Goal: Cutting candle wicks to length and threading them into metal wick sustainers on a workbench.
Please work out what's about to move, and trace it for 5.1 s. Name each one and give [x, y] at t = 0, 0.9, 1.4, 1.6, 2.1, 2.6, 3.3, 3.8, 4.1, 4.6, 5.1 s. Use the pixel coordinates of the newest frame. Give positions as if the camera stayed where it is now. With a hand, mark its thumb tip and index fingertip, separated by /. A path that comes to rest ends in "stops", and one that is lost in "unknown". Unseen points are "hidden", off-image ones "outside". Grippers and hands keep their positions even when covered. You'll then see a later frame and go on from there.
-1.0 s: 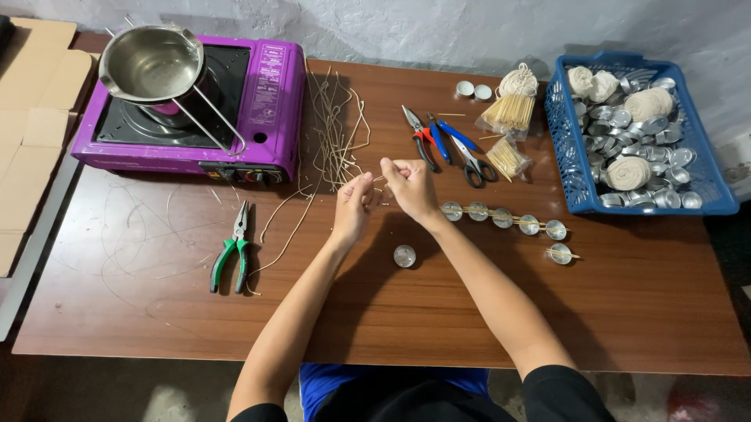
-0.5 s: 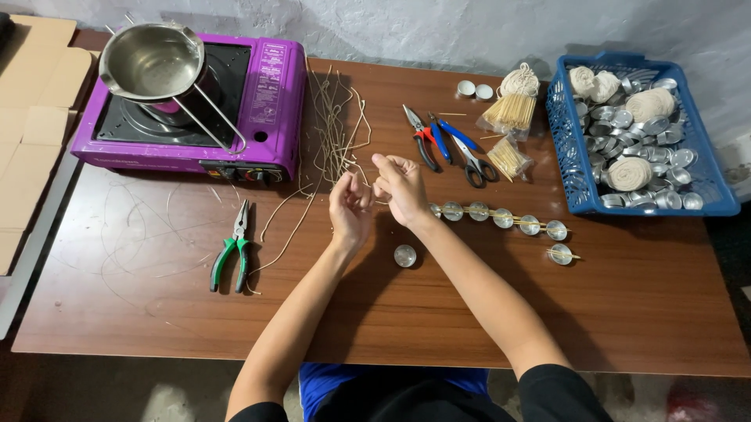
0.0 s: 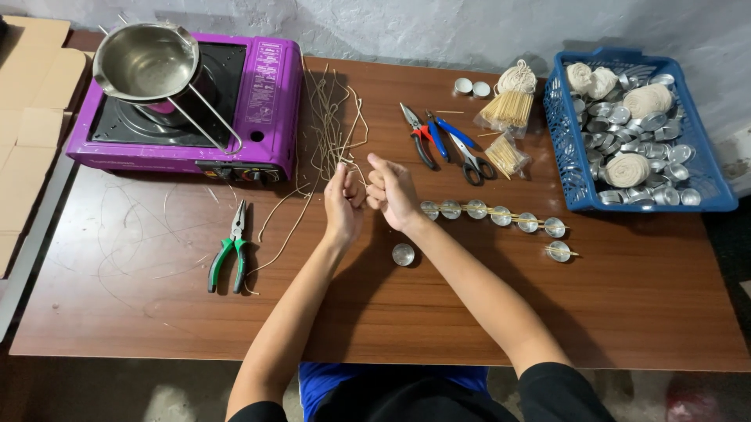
short candle wick with metal sustainer: [359, 176] [359, 168] [360, 168] [364, 168] [360, 167] [357, 173] [356, 176] [314, 167] [334, 171] [340, 192] [346, 188]
left hand: [340, 163]/[348, 187] [352, 164]/[359, 184] [360, 164]/[364, 190] [360, 166]/[362, 192] [359, 166]/[362, 196] [349, 159]/[344, 189] [346, 158]/[340, 188] [321, 165]/[322, 163] [340, 175]/[330, 165] [343, 197]/[336, 183] [348, 194]/[340, 182]
right hand: [368, 155]/[386, 179] [366, 171]/[370, 181] [365, 164]/[382, 192] [371, 158]/[386, 195] [362, 165]/[379, 197] [369, 175]/[364, 176] [373, 186]/[369, 177] [377, 147]/[375, 135] [362, 127]/[372, 117] [365, 181]/[359, 173] [363, 182]/[365, 179]

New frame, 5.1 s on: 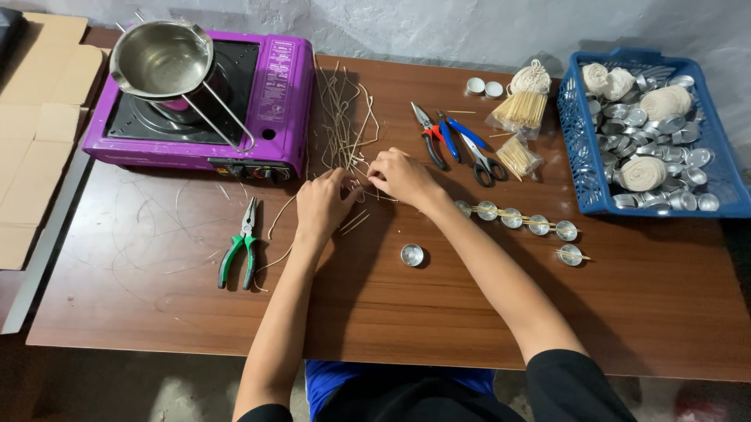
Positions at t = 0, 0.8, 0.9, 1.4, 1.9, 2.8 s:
short candle wick with metal sustainer: [356, 188] [364, 179] [362, 175] [366, 178] [403, 198] [420, 206]
pair of wooden toothpicks: [354, 222] [354, 222] [354, 222] [364, 226] [433, 201] [461, 202]
left hand: [357, 193]/[349, 181] [362, 183]/[366, 173] [363, 182]/[363, 165] [370, 178]/[370, 172] [409, 198]/[406, 187] [419, 206]/[419, 205]
right hand: [373, 182]/[374, 178] [355, 230]/[361, 217] [358, 229]/[361, 220] [375, 218]/[374, 216] [426, 212]/[425, 205] [427, 212]/[422, 205]

